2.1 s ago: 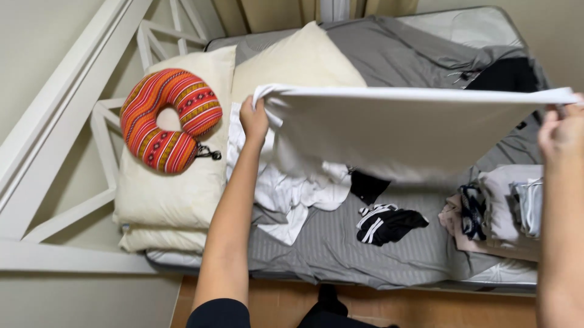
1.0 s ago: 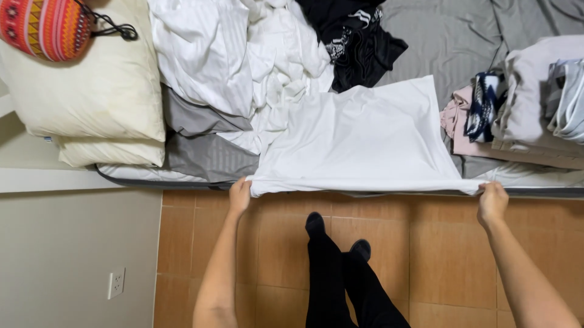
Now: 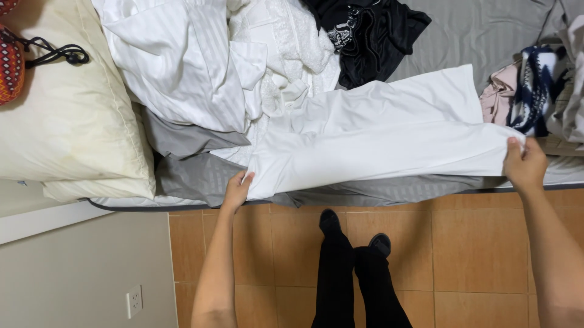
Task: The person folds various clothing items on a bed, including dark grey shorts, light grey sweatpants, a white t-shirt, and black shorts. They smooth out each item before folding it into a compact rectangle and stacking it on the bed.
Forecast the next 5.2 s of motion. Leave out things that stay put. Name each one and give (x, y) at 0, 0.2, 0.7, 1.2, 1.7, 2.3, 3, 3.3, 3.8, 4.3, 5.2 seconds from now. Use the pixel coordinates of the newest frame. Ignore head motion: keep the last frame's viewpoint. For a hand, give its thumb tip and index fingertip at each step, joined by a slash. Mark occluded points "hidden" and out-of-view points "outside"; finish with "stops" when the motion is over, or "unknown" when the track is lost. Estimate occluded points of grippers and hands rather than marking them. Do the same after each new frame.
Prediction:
white t-shirt: (379, 137) (375, 143) (388, 153) (382, 150) (398, 143) (373, 149) (375, 147) (379, 150) (380, 154) (389, 150) (388, 148)
left hand: (250, 172)/(254, 171) (261, 196)/(253, 194) (291, 171)/(281, 172) (285, 184)/(286, 183) (298, 161)/(295, 163) (327, 122)/(327, 105) (278, 117)/(279, 122) (288, 154)/(291, 155) (291, 148)/(278, 153) (280, 143)/(279, 144) (321, 189)/(312, 173)
right hand: (512, 139)/(514, 144) (492, 146)/(504, 144) (339, 160)/(342, 156) (340, 173)/(336, 170) (365, 157)/(362, 151) (438, 99)/(434, 80) (465, 90)/(465, 83) (486, 134)/(488, 130) (482, 137)/(493, 131) (516, 114)/(520, 115) (322, 179)/(317, 173)

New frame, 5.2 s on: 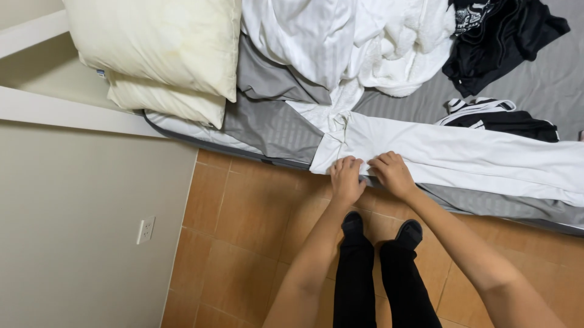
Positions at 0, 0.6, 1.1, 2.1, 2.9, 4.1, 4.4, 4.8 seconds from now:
white t-shirt: (456, 157) (449, 165) (436, 161) (484, 143) (415, 153) (394, 147) (413, 152) (409, 152)
left hand: (364, 181)/(361, 162) (337, 151)/(334, 147) (357, 161)/(356, 135) (393, 164)/(388, 124) (367, 149)/(359, 137) (453, 130)/(455, 119) (402, 158)/(412, 136) (373, 156)/(372, 148)
right hand: (372, 170)/(369, 163) (380, 159)/(382, 159) (530, 173)/(555, 170) outside (428, 167)/(439, 153) (469, 162)/(480, 161) (465, 146)/(471, 147) (448, 143)/(452, 147)

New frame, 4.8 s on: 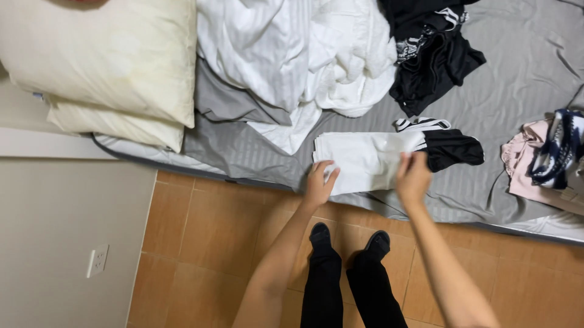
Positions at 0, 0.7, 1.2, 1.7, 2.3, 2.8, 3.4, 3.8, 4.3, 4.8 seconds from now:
white t-shirt: (367, 162) (335, 163) (457, 182) outside outside outside outside outside outside outside
black shorts with white stripes: (447, 147) (447, 147) (447, 147) (447, 147) (447, 147) (447, 147) (447, 147) (447, 147) (447, 147) (422, 158)
left hand: (334, 167)/(333, 159) (327, 155)/(316, 156) (405, 138)/(420, 139) outside outside outside outside outside (522, 160)/(522, 118) (366, 153)/(363, 125)
right hand: (401, 153)/(404, 157) (343, 165)/(344, 162) (457, 183)/(436, 168) outside outside outside outside outside (551, 176)/(561, 163) (440, 176)/(453, 157)

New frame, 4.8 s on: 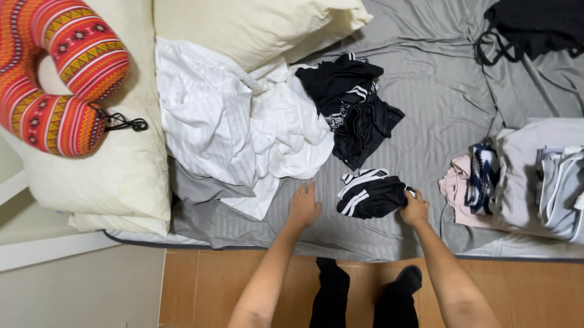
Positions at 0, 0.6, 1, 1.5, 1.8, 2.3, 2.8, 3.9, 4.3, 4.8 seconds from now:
black shorts with white stripes: (372, 194) (361, 147) (377, 181) (419, 155) (517, 111) (402, 116) (371, 138) (371, 163) (360, 163) (366, 165)
left hand: (321, 202)/(313, 181) (348, 164)/(338, 158) (351, 134)/(343, 140) (347, 113)/(332, 111) (395, 124)/(391, 109) (338, 132)/(338, 124) (279, 65)/(283, 54) (372, 92)/(366, 55) (360, 88)/(371, 60) (348, 98)/(355, 69)
right hand: (397, 204)/(403, 186) (372, 158)/(375, 131) (435, 128)/(446, 113) (513, 13)/(502, 21) (491, 14)/(485, 37) (535, 26)/(533, 1) (458, 101)/(430, 91) (406, 88)/(392, 69) (387, 134)/(404, 104) (384, 170)/(405, 168)

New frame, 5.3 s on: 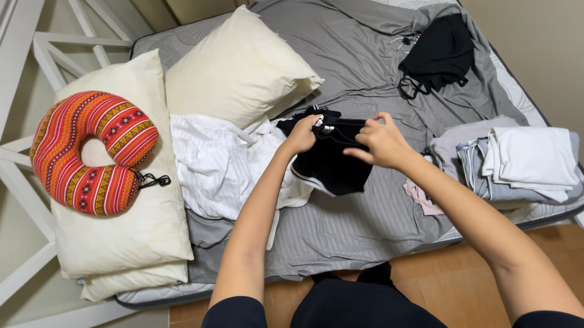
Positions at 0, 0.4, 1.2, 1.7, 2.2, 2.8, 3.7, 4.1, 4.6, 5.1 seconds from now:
black shorts with white stripes: (333, 157) (360, 146) (370, 192) (366, 196) (361, 193) (392, 173) (479, 171) (479, 163) (501, 160) (542, 167)
plain black satin shorts: (334, 164) (334, 164) (334, 164) (334, 164) (334, 164) (334, 164) (334, 164) (334, 164) (334, 164) (352, 158)
left hand: (318, 131)/(328, 123) (328, 139)/(340, 131) (344, 204)/(350, 202) (344, 194)/(338, 199) (344, 192)/(336, 190) (384, 159)/(389, 160) (463, 155)/(456, 158) (461, 144)/(448, 151) (442, 149)/(433, 151) (361, 177)/(353, 172)
right hand: (349, 156)/(363, 146) (385, 145)/(392, 124) (400, 213)/(382, 197) (381, 194)/(385, 198) (373, 192)/(386, 190) (411, 161)/(414, 153) (519, 166)/(518, 157) (528, 153)/(530, 147) (472, 139)/(473, 135) (387, 178)/(383, 176)

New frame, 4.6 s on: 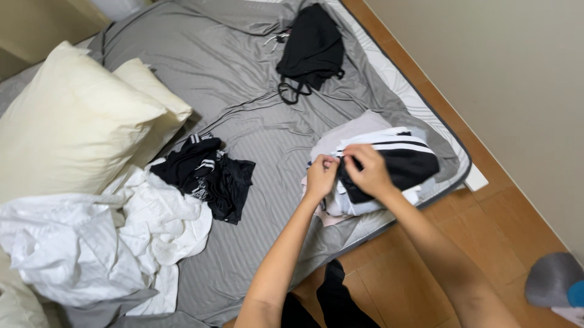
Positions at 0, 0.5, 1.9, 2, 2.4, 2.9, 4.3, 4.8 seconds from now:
black shorts with white stripes: (394, 162) (432, 163) stops
plain black satin shorts: (233, 189) (256, 183) (243, 200) (240, 197) (216, 203) (241, 197) (254, 200) (240, 180)
left hand: (337, 161)/(331, 163) (271, 206)/(263, 201) (204, 197)/(202, 193) (198, 201)/(197, 191) (168, 212)/(158, 198) (164, 199)/(171, 207) (208, 180)/(205, 167) (220, 207)/(227, 200)
right hand: (349, 157)/(349, 153) (301, 196)/(298, 194) (264, 171)/(266, 167) (262, 166)/(264, 159) (256, 194)/(253, 174) (273, 138)/(285, 139) (257, 178)/(250, 157) (297, 191)/(285, 183)

